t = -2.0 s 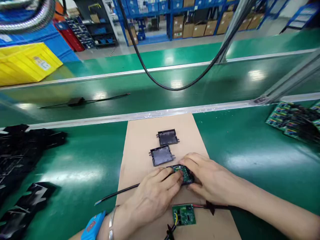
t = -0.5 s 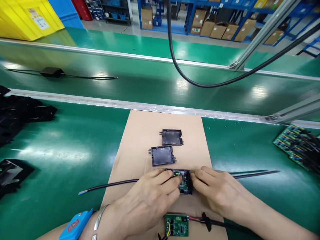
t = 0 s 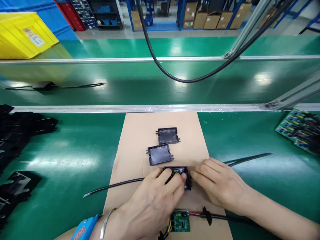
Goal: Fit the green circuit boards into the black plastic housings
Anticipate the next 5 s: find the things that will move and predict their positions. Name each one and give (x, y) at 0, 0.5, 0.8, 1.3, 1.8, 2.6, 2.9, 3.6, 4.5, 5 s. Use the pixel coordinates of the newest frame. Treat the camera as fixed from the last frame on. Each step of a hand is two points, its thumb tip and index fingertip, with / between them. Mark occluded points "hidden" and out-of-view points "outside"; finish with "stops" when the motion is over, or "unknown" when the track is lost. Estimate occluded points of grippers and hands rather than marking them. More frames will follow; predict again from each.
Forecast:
black housing with wired green circuit board: (178, 179) (179, 180) (180, 180) (178, 192) (176, 187) (179, 94) (119, 90) stops
green circuit board with cables: (179, 221) (179, 221) (179, 221) (179, 221) (179, 221) (179, 221) (179, 221) (185, 218) (178, 184) (179, 185)
black plastic housing: (159, 155) (159, 155) (159, 155) (159, 155) (159, 155) (159, 155) (159, 155) (159, 155) (177, 185) (179, 186)
left hand: (176, 199)/(186, 180) (171, 196)/(187, 177) (175, 198)/(187, 177) (153, 181)/(160, 177) (156, 178)/(160, 180) (149, 104)/(149, 105) (156, 130)/(156, 122) (185, 221)/(175, 231) (159, 184)/(166, 186) (165, 178)/(159, 192)
right hand: (199, 179)/(192, 181) (200, 179)/(190, 177) (198, 181)/(190, 182) (189, 179)/(189, 182) unknown

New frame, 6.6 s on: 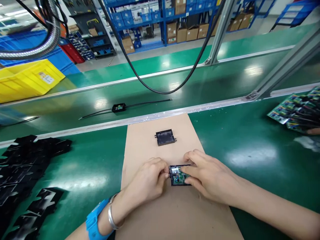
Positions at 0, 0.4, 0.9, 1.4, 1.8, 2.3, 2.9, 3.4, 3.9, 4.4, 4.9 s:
left hand: (164, 175)/(169, 174) (175, 186)/(178, 177) (169, 185)/(170, 172) (167, 184)/(171, 183) (178, 189)/(189, 180) (179, 188)/(188, 180) (179, 189)/(186, 181) (176, 188)/(186, 183) (177, 190)/(188, 181) (179, 190)/(189, 179) (174, 191)/(191, 176)
right hand: (188, 176)/(183, 176) (184, 177)/(185, 178) (185, 180)/(179, 178) (185, 187)/(178, 178) (206, 174)/(200, 175) (195, 171)/(200, 181) (199, 174)/(198, 181) (202, 171)/(200, 177) (199, 171)/(199, 174) (199, 170)/(198, 177) (200, 171)/(195, 176)

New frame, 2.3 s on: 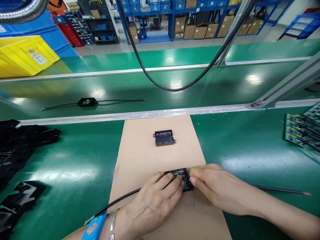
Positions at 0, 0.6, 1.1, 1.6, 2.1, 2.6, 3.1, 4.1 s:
left hand: (175, 194)/(185, 186) (175, 194)/(183, 186) (172, 194)/(183, 188) (173, 195)/(185, 187) (175, 196)/(186, 185) (169, 196)/(189, 182) (161, 185)/(168, 180) (156, 194)/(157, 186)
right hand: (194, 177)/(199, 189) (199, 181)/(195, 188) (201, 177)/(199, 184) (198, 177)/(197, 180) (198, 176)/(195, 183) (199, 177)/(193, 182) (203, 178)/(195, 176) (185, 201)/(176, 179)

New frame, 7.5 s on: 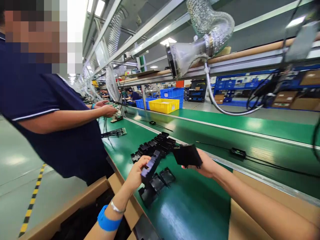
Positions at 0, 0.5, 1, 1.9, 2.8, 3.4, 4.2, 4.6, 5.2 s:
pair of black plastic housings: (150, 167) (199, 183) (282, 210) outside outside stops
stack of black plastic housings: (187, 156) outside outside outside hidden hidden hidden hidden hidden
right hand: (182, 152)/(177, 155) outside outside unknown

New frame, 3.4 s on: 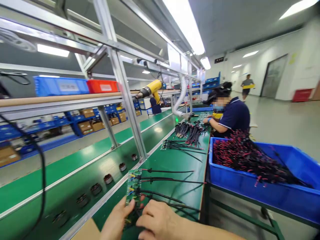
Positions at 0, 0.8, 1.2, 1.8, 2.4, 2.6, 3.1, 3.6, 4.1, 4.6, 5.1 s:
panel of green circuit boards with cables: (134, 188) (127, 212) (125, 188) (125, 196) (136, 179) outside outside outside outside outside outside
left hand: (146, 195)/(147, 197) (112, 211)/(129, 202) (104, 211)/(130, 193) (130, 196)/(122, 184) (107, 205)/(113, 172) outside outside outside outside outside outside
right hand: (143, 233)/(143, 221) (152, 231)/(134, 206) (139, 208)/(136, 187) outside/(132, 195) (145, 212)/(136, 190) (153, 218)/(156, 219) outside outside outside outside outside

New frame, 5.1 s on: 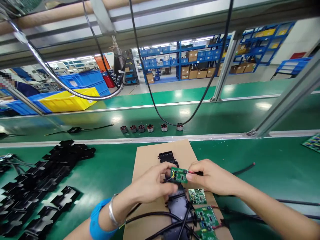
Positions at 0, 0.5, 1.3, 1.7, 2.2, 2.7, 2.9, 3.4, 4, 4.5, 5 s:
green circuit board with cables: (179, 175) (164, 155) (169, 157) (169, 157) (169, 158) (169, 159) (168, 159) (170, 158) stops
left hand: (175, 185)/(176, 171) (165, 157)/(163, 160) (163, 162)/(167, 152) (163, 162)/(167, 151) (161, 157)/(162, 158) (158, 161)/(162, 165) (160, 160)/(161, 162) (160, 158)/(162, 162) (171, 163)/(172, 163) (170, 163)/(169, 165) (168, 165)/(173, 158)
right hand: (188, 176)/(202, 184) (168, 157)/(167, 155) (174, 154)/(173, 157) (175, 155)/(174, 157) (172, 156)/(171, 160) (169, 158)/(171, 163) (172, 157)/(170, 161) (164, 162)/(168, 166) (183, 154)/(181, 156) (180, 154)/(179, 159) (181, 154)/(181, 160)

